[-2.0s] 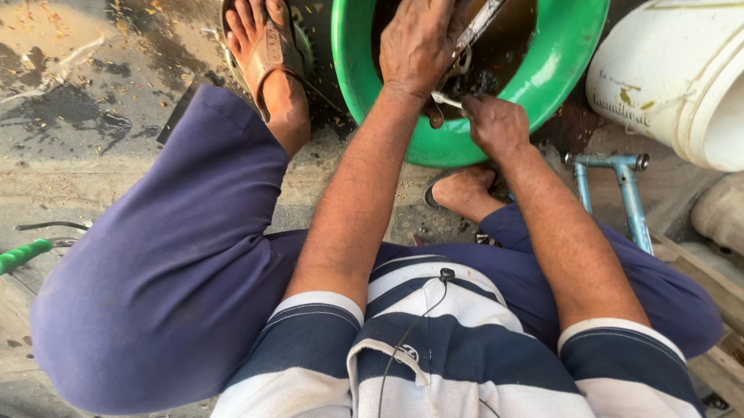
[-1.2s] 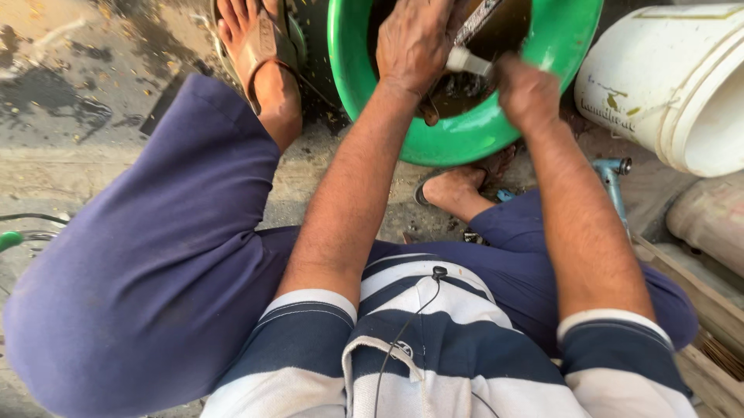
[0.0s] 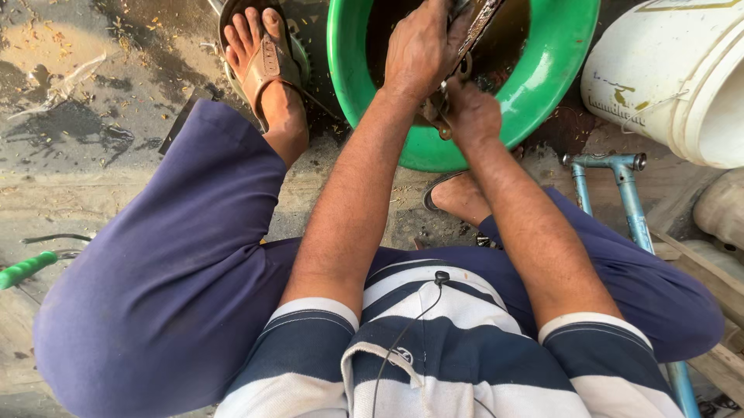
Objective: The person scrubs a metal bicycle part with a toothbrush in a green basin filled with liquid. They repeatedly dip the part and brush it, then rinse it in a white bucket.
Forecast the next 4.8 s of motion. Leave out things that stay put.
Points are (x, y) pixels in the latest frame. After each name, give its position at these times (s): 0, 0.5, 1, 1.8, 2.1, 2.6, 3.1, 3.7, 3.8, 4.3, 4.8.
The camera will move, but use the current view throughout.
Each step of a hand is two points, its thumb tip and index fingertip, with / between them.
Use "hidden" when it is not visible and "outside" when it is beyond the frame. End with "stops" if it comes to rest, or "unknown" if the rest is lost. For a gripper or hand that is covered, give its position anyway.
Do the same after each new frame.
rusty metal bicycle kickstand: (468, 42) (468, 43) (471, 29) (531, 29) (521, 13) (508, 41) (465, 43) (493, 44) (492, 46) (513, 50) (527, 54)
white toothbrush: (445, 88) (447, 91) (461, 85) (506, 30) (489, 30) (497, 85) (480, 69) (445, 102) (464, 90) (442, 101) (446, 106)
left hand: (465, 8)/outside (469, 8)/outside (476, 1)/outside outside (448, 63)/(466, 70) (437, 86)/(465, 93) (391, 52)/(431, 60) (385, 40)/(448, 60) (383, 41)/(449, 59) (389, 37)/(456, 64) (397, 38)/(457, 67)
right hand: (460, 105)/(461, 82) (455, 105)/(458, 93) (464, 98)/(475, 82) (464, 39)/(473, 32) (449, 52)/(464, 43) (475, 81)/(466, 95) (486, 93)/(480, 75) (461, 113)/(459, 101) (466, 101)/(465, 93) (465, 113)/(460, 108) (466, 114)/(465, 106)

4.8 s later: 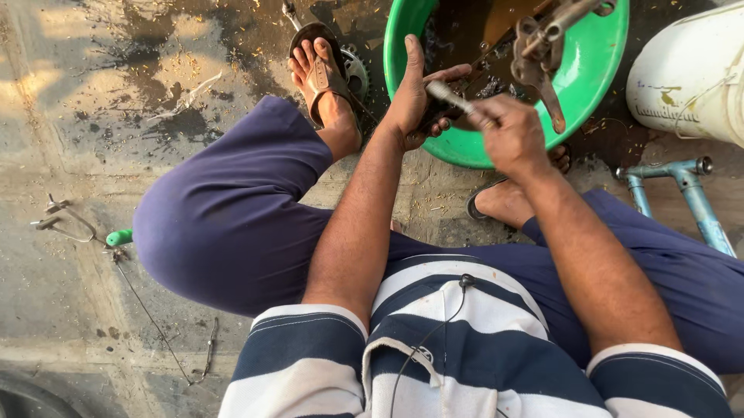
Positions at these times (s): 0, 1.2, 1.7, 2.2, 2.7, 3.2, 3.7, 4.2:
rusty metal bicycle kickstand: (523, 46) (503, 38) (510, 27) (494, 29) (498, 29) (489, 25) stops
white toothbrush: (460, 103) (453, 119) (430, 133) (430, 121) (456, 99) (511, 80) (483, 75) (491, 66)
left hand: (403, 41)/(469, 71) (416, 39)/(454, 51) (401, 32)/(449, 63) (390, 28)/(429, 66) (402, 40)/(447, 64) (426, 60)/(445, 51) stops
right hand: (479, 108)/(479, 103) (461, 130)/(458, 126) (449, 143)/(447, 133) (453, 129)/(454, 127) (473, 110)/(475, 106) (524, 91)/(524, 86) (495, 88)/(492, 77) (493, 79)/(491, 71)

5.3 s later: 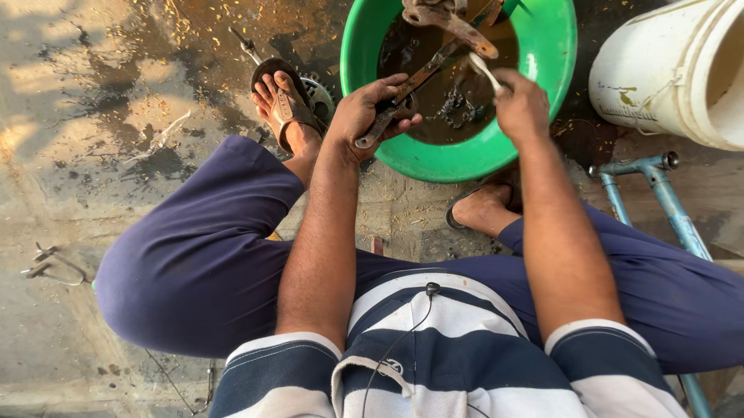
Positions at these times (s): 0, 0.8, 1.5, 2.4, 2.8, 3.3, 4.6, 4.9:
rusty metal bicycle kickstand: (445, 49) (452, 57) (449, 58) (497, 48) (491, 48) (480, 23) (502, 34) (466, 43)
white toothbrush: (491, 77) (459, 102) (490, 98) (458, 94) (440, 110) (534, 71) (500, 119) (497, 111)
left hand: (388, 88)/(404, 76) (401, 99)/(413, 82) (398, 99)/(412, 81) (419, 134)/(415, 96) (423, 117)/(416, 89) (413, 82)/(430, 69) (424, 105)/(439, 95) (391, 115)/(407, 108)
right hand: (495, 89)/(492, 73) (455, 102)/(447, 101) (493, 111)/(495, 110) (471, 101)/(470, 94) (455, 112)/(451, 104) (531, 84)/(525, 84) (516, 133)/(507, 120) (509, 127)/(504, 119)

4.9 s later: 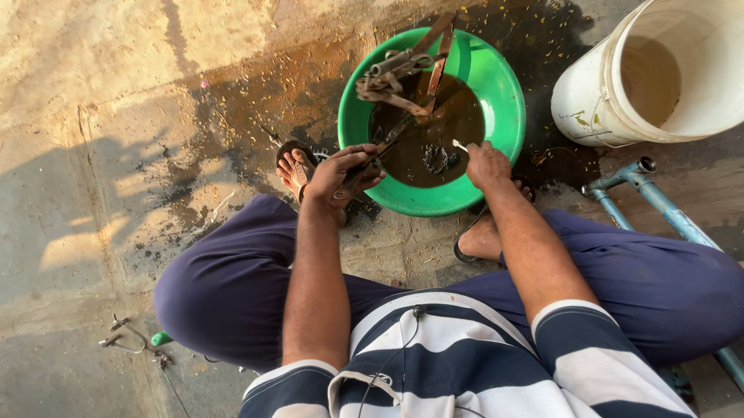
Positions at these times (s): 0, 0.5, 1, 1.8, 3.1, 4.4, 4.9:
rusty metal bicycle kickstand: (405, 95) (389, 108) (382, 108) (377, 111) (373, 104) (395, 95) (371, 114)
white toothbrush: (464, 147) (449, 70) (451, 77) (435, 114) (424, 117) (394, 128) (404, 153)
left hand: (360, 153)/(373, 148) (349, 159)/(359, 153) (348, 155)/(360, 149) (344, 153)/(355, 146) (341, 148)/(352, 140) (380, 148)/(389, 148) (332, 85)/(374, 106)
right hand: (476, 159)/(472, 153) (471, 68)/(462, 62) (466, 83)/(464, 72) (431, 121)/(428, 113) (437, 128)/(438, 120) (396, 153)/(399, 132) (415, 177)/(421, 151)

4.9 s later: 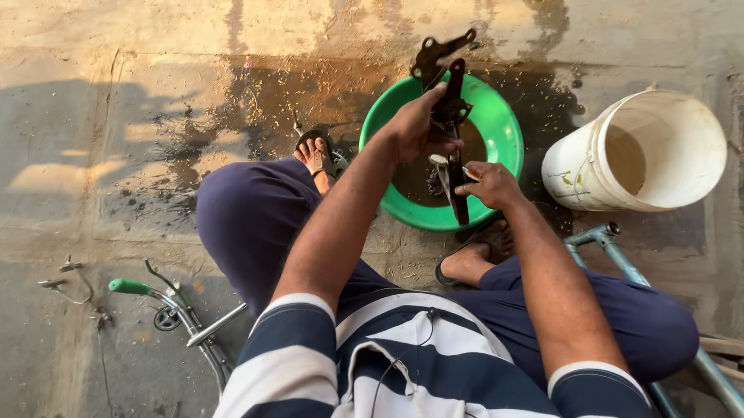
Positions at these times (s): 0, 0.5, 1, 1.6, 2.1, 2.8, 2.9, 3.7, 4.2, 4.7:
rusty metal bicycle kickstand: (449, 122) (447, 114) (435, 90) (458, 99) (455, 96) (461, 93) (457, 96) (461, 101) (450, 89) (448, 88)
white toothbrush: (456, 167) (466, 177) (485, 194) (486, 95) (492, 93) (482, 99) (486, 97) (488, 104) (502, 91) (501, 99)
left hand: (442, 83)/(462, 112) (443, 66)/(467, 93) (407, 41)/(465, 57) (440, 37)/(498, 63) (442, 34)/(498, 61) (445, 31)/(501, 58) (441, 34)/(496, 48) (449, 36)/(497, 53) (435, 28)/(486, 59) (425, 28)/(483, 48)
right hand: (461, 189)/(470, 170) (471, 194)/(481, 186) (499, 198)/(495, 196) (495, 105)/(497, 99) (502, 116)/(509, 111) (486, 122)/(486, 122) (493, 114)/(495, 113) (493, 116)/(498, 119) (513, 118)/(520, 112) (512, 127)/(516, 118)

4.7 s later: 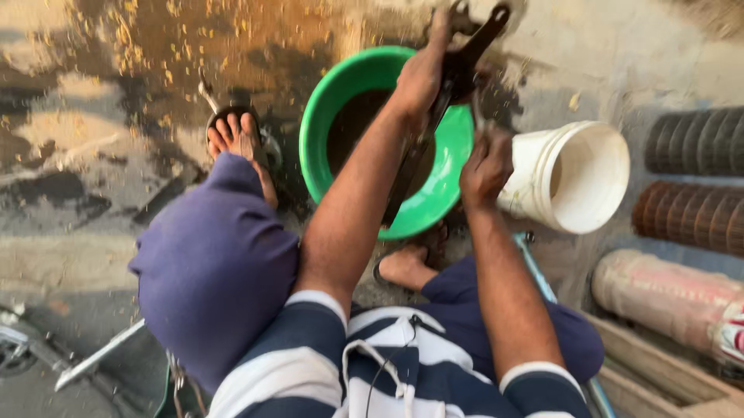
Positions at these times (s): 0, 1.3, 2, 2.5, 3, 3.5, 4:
rusty metal bicycle kickstand: (445, 99) (447, 95) (438, 118) (437, 109) (436, 101) (435, 98) (442, 107)
white toothbrush: (478, 116) (474, 95) (442, 149) (429, 175) (461, 136) (443, 119) (459, 133)
left hand: (444, 24)/(487, 63) (448, 29)/(484, 80) (431, 42)/(473, 84) unknown
right hand: (484, 148)/(488, 140) (471, 135)/(475, 134) (449, 153)/(448, 157) (438, 186)/(440, 186) (470, 153)/(468, 151) (449, 147)/(452, 145) (463, 144)/(465, 146)

